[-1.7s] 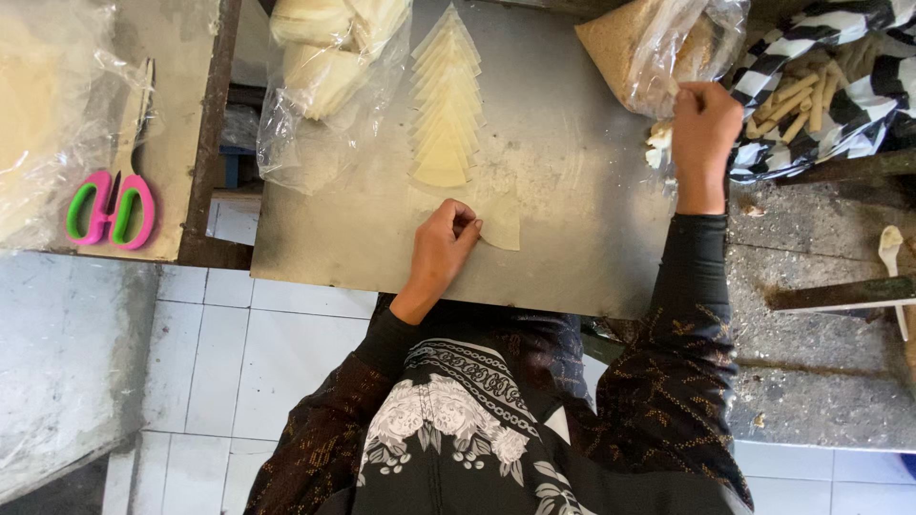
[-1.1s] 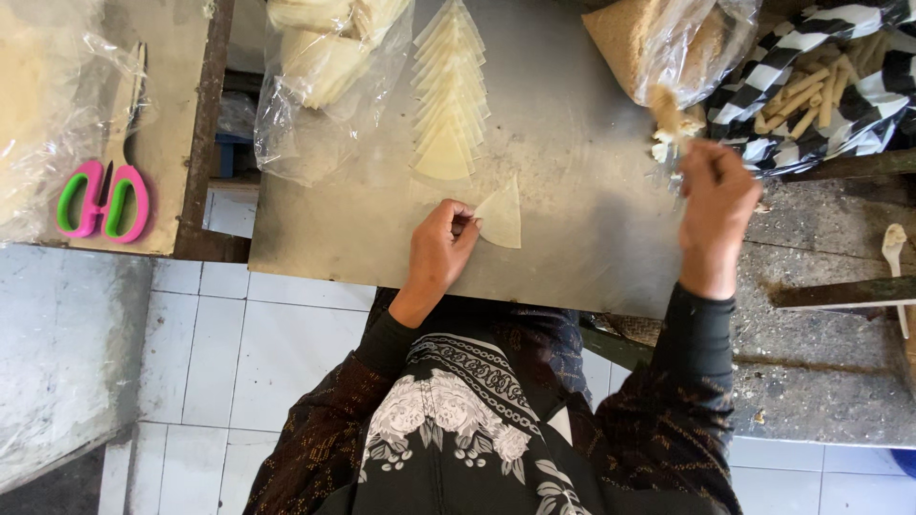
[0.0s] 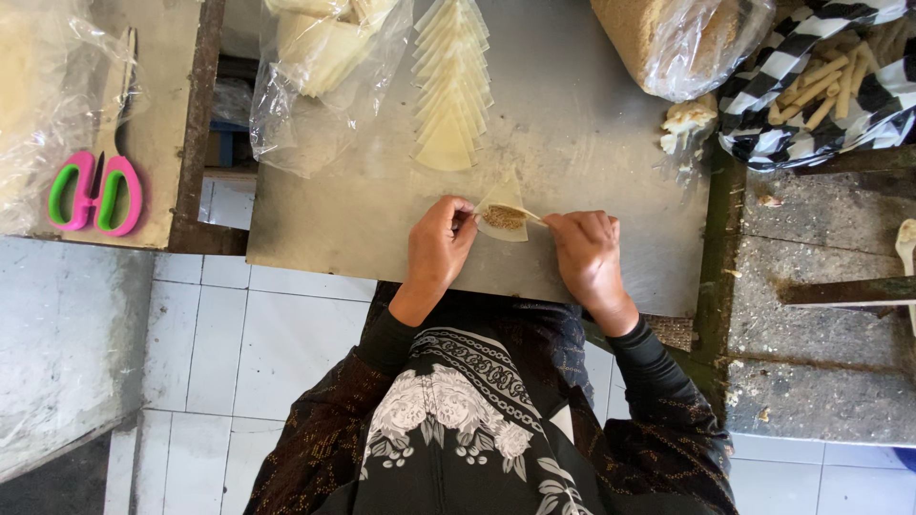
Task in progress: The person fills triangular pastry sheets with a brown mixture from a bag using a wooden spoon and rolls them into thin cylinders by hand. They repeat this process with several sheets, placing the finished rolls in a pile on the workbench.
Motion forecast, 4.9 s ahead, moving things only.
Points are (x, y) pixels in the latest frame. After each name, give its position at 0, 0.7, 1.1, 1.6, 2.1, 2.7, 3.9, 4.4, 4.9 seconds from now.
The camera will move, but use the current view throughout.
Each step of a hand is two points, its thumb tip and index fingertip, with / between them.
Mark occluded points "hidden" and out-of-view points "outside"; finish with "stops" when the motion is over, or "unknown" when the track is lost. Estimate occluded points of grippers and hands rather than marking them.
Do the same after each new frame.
small wooden spoon: (514, 215) (747, 50) hidden hidden hidden hidden hidden hidden hidden
left hand: (477, 215)/(467, 209) (479, 215)/(472, 208) (480, 217)/(474, 207) (483, 217)/(479, 208) (487, 219)/(484, 211) (490, 227)/(490, 217) (496, 242)/(495, 221) (490, 211)/(494, 202) (488, 215)/(495, 205)
right hand: (559, 233)/(550, 217) (778, 83)/(772, 79) (570, 207)/(575, 186) (528, 240)/(522, 228) (527, 227)/(523, 212) (510, 229)/(510, 215) (513, 228)/(508, 216) (513, 213)/(509, 204) (509, 222)/(510, 214)

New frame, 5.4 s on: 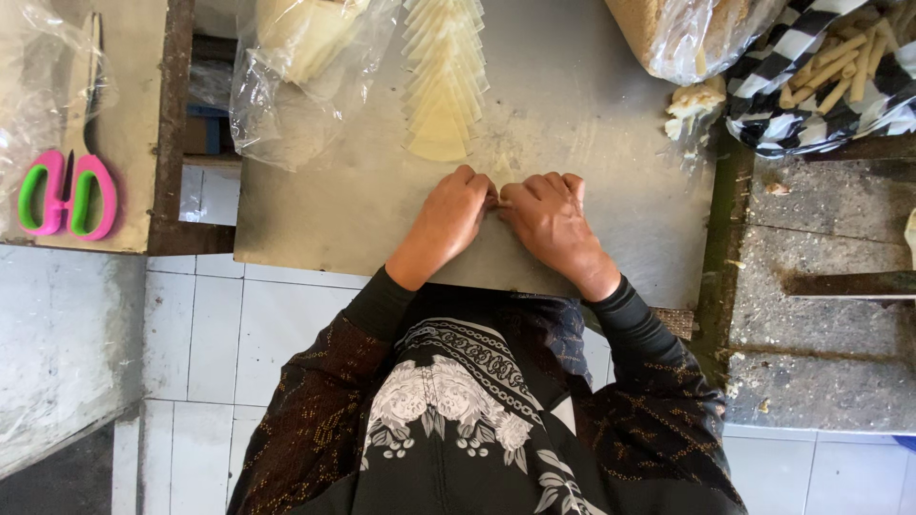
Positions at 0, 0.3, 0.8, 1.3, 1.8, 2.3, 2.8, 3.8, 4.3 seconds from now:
triangular pastry sheet: (498, 196) (501, 192) (500, 191) (501, 186) (494, 170) (490, 153) (497, 151) hidden hidden
black-and-white checkered bag of pastry rolls: (827, 72) (827, 72) (827, 72) (827, 72) (827, 72) (827, 72) (827, 72) (863, 43) (898, 32)
left hand: (489, 199)/(487, 194) (491, 194)/(486, 186) (488, 196)/(487, 189) (490, 190)/(487, 181) (484, 164)/(478, 160) (465, 154)/(462, 144) (426, 135)/(421, 131) (437, 140)/(432, 139) (441, 139)/(436, 140)
right hand: (507, 213)/(507, 198) (507, 201)/(509, 196) (512, 197)/(509, 191) (514, 192)/(509, 183) (494, 196)/(507, 150) (495, 173)/(503, 117) (507, 155)/(510, 145) (752, 130)/(756, 114) outside

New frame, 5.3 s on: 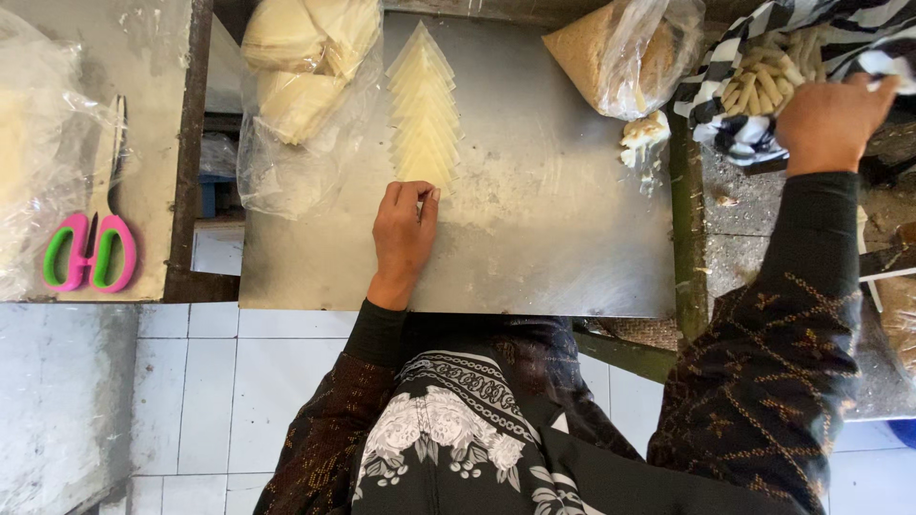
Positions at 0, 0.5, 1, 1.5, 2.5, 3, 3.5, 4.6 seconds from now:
triangular pastry sheet: (424, 170) (424, 170) (428, 175) (423, 177) (491, 190) (560, 184) (550, 200) (563, 203)
left hand: (436, 192)/(429, 190) (405, 186)/(396, 182) (415, 195)/(405, 192) (408, 186)/(395, 167) (465, 196)/(461, 186) (473, 206)/(472, 204) (480, 207)/(473, 203) (555, 237)/(559, 229)
right hand: (799, 102)/(818, 115) (786, 100)/(803, 109) (434, 219)/(433, 197) (423, 217)/(424, 190) (492, 224)/(484, 210) (609, 145)/(608, 141) (564, 186)/(566, 169) (598, 210)/(592, 195)

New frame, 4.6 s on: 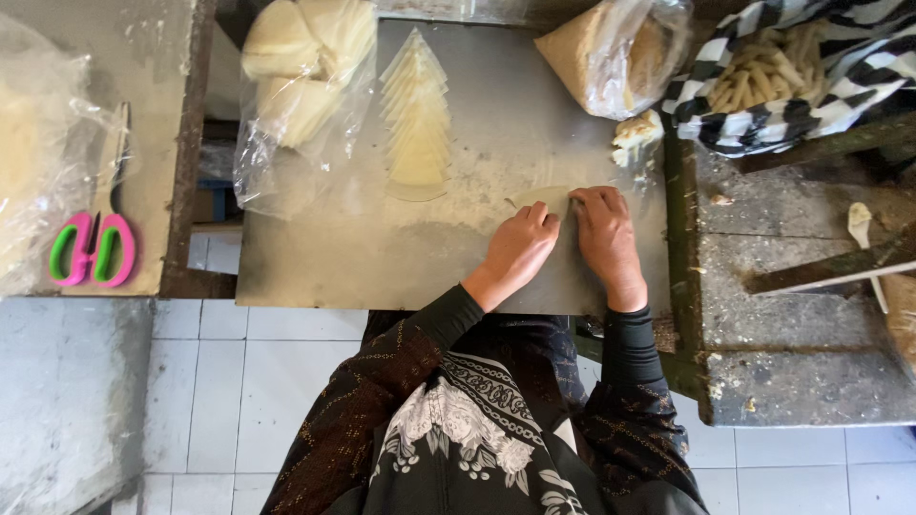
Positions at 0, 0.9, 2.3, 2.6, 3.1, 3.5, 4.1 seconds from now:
triangular pastry sheet: (547, 202) (549, 202) (477, 207) (476, 202) (479, 192) (505, 130) (480, 182)
left hand: (542, 236)/(545, 228) (538, 224)/(545, 207) (461, 219)/(469, 209) (456, 222)/(465, 210) (468, 207)/(470, 199) (487, 137)/(487, 130) (459, 203)/(468, 195)
right hand: (582, 208)/(575, 192) (564, 216)/(566, 202) (496, 230)/(491, 221) (493, 234)/(488, 222) (488, 223)/(490, 198) (519, 134)/(518, 130) (492, 212)/(483, 204)

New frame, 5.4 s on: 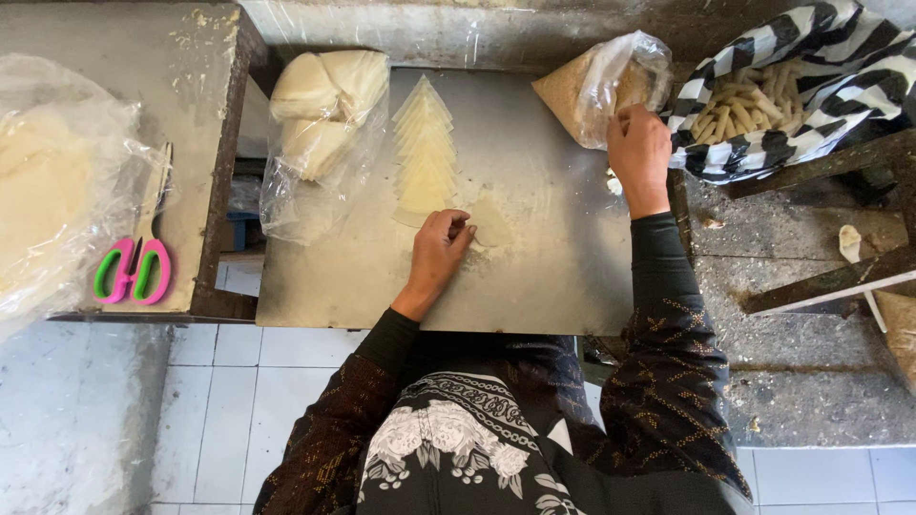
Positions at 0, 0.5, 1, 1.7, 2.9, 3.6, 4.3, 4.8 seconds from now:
small wooden spoon: (621, 100) (634, 93) (644, 104) (503, 227) (600, 152) hidden hidden hidden
right hand: (616, 121)/(622, 117) (623, 124)/(625, 121) (666, 130)/(661, 128) (535, 232)/(530, 226) (637, 172)/(634, 170) (520, 251)/(518, 238) (509, 242)/(510, 221) (509, 237)/(504, 226)

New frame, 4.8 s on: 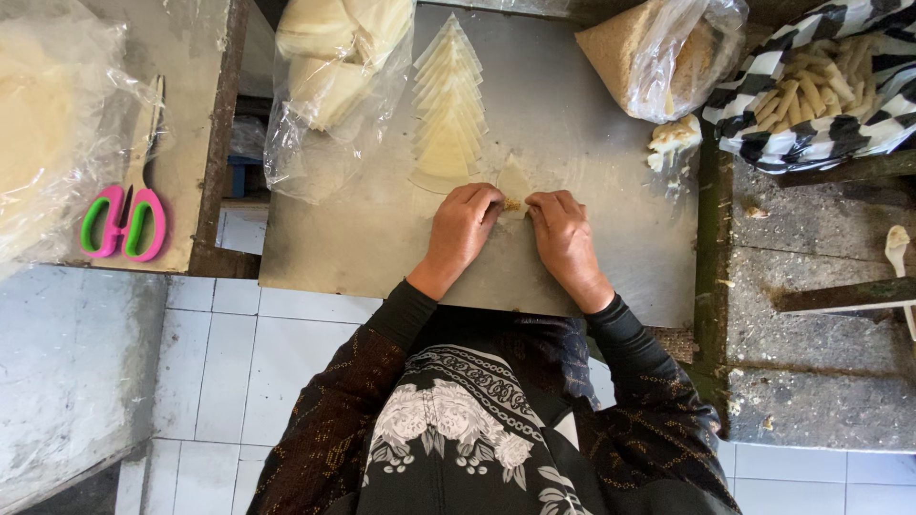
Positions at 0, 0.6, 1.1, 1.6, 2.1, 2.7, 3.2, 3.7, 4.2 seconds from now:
left hand: (500, 205)/(499, 199) (499, 208)/(502, 198) (505, 220)/(504, 201) (501, 216)/(501, 200) (501, 184)/(497, 175) (502, 194)/(498, 189) (499, 191)/(499, 183) (502, 190)/(496, 182) (502, 181)/(498, 176)
right hand: (534, 212)/(531, 199) (516, 211)/(517, 197) (522, 212)/(516, 200) (520, 203)/(515, 193) (520, 191)/(517, 179) (511, 198)/(514, 187) (516, 190)/(515, 180) (519, 188)/(517, 177) (521, 183)/(519, 171)

